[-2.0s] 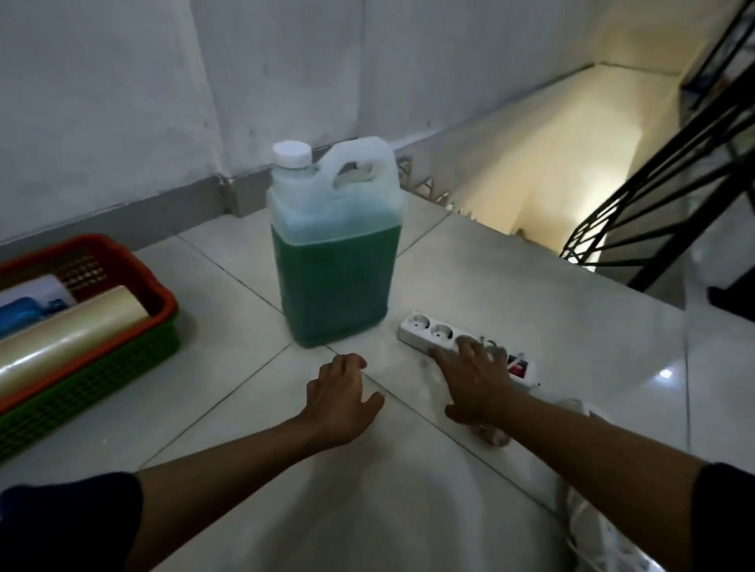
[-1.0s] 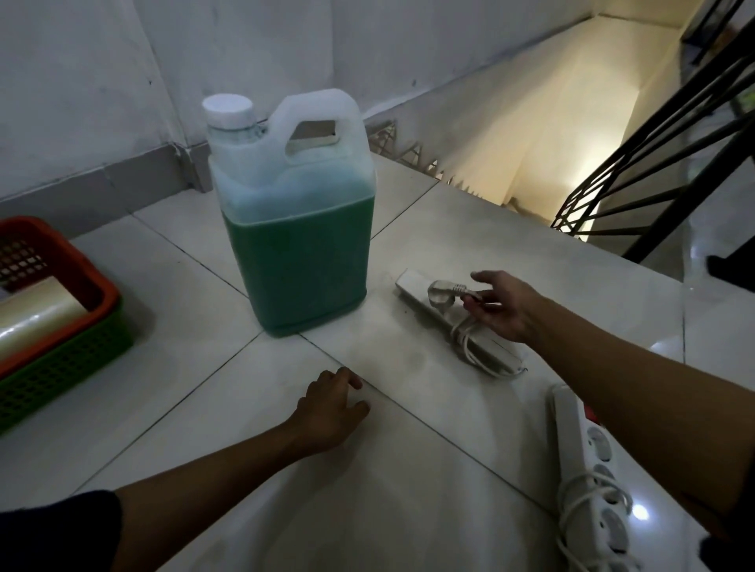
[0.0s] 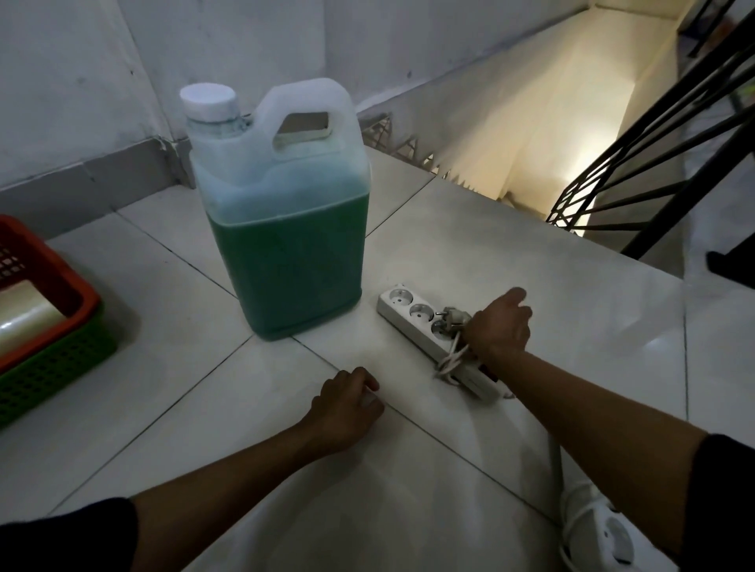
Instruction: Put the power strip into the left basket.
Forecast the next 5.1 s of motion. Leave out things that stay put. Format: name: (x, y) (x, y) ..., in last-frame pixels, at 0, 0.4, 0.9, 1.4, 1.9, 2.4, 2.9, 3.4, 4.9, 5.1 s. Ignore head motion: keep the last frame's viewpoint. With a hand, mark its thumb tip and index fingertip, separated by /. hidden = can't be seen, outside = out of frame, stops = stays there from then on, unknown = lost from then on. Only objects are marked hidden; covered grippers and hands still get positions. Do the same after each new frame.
short white power strip: (441, 343) (441, 349) (374, 382) (196, 436) outside hidden outside hidden hidden outside
long white power strip: (597, 519) (597, 519) (597, 519) hidden hidden hidden hidden hidden (252, 365) (54, 405)
left hand: (383, 397)/(377, 385) (385, 385)/(385, 377) (347, 382)/(351, 360) (190, 427)/(205, 424) outside outside outside (83, 402)/(80, 370) (179, 443)/(132, 331) outside
right hand: (480, 309)/(501, 300) (424, 320)/(440, 335) (354, 393)/(371, 354) (192, 370)/(161, 418) outside outside outside (120, 431)/(156, 390) (200, 425)/(146, 401) outside

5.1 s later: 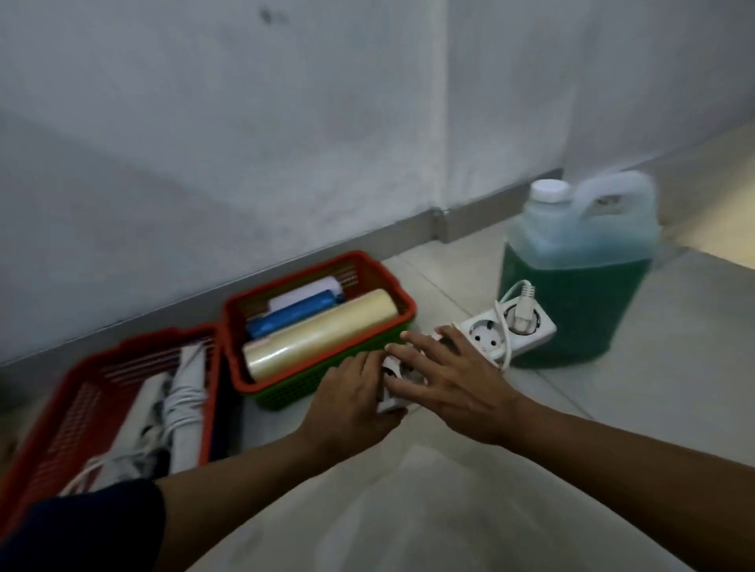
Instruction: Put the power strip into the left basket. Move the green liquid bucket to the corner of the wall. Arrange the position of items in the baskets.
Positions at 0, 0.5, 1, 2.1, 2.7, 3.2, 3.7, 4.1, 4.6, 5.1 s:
long white power strip: (467, 351) (148, 365) (91, 452) hidden hidden hidden hidden (101, 425) stops
jug of green liquid: (574, 271) (574, 271) hidden (581, 287) (586, 279) (449, 220) (421, 216) (407, 213) stops
red and green stacked basket: (319, 328) (319, 328) (319, 328) (319, 328) (319, 328) (319, 328) (319, 328) (319, 328) (324, 313) (325, 320)
left hand: (412, 406)/(394, 358) (155, 420)/(116, 416) (80, 444)/(56, 468) (602, 221)/(575, 194) (565, 198)/(542, 195) (434, 153)/(424, 154) (405, 150)/(390, 152) (374, 158)/(363, 151) (303, 357)/(314, 331) (298, 368)/(296, 367)
right hand: (423, 392)/(391, 375) (251, 439)/(187, 409) (252, 511)/(189, 468) (602, 206)/(592, 188) (571, 203)/(569, 206) (438, 154)/(443, 158) (422, 146)/(411, 149) (413, 149)/(394, 138) (362, 344)/(358, 319) (358, 343)/(364, 326)

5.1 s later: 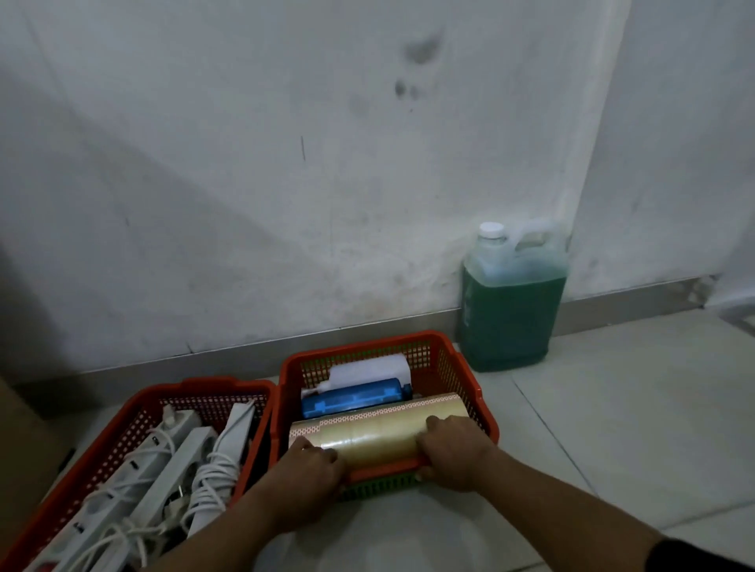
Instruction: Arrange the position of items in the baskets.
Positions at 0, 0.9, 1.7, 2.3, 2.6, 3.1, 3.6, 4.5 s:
red and green stacked basket: (381, 413) (405, 387) (412, 382) stops
red and blue stacked basket: (147, 478) (147, 478) (99, 518) (155, 475) (151, 448) (179, 451) (188, 423) (180, 429)
left hand: (337, 483)/(336, 476) (370, 431)/(376, 425) (215, 552)/(186, 466) outside/(187, 521) (11, 546)/(25, 509) (167, 522)/(120, 485) (180, 481)/(134, 450) (204, 417)/(167, 391)
right hand: (414, 468)/(424, 442) (447, 419)/(454, 403) (237, 501)/(216, 477) (229, 485)/(236, 473) (191, 481)/(213, 440) (228, 514)/(262, 480) (223, 469)/(273, 466) (280, 354)/(278, 345)

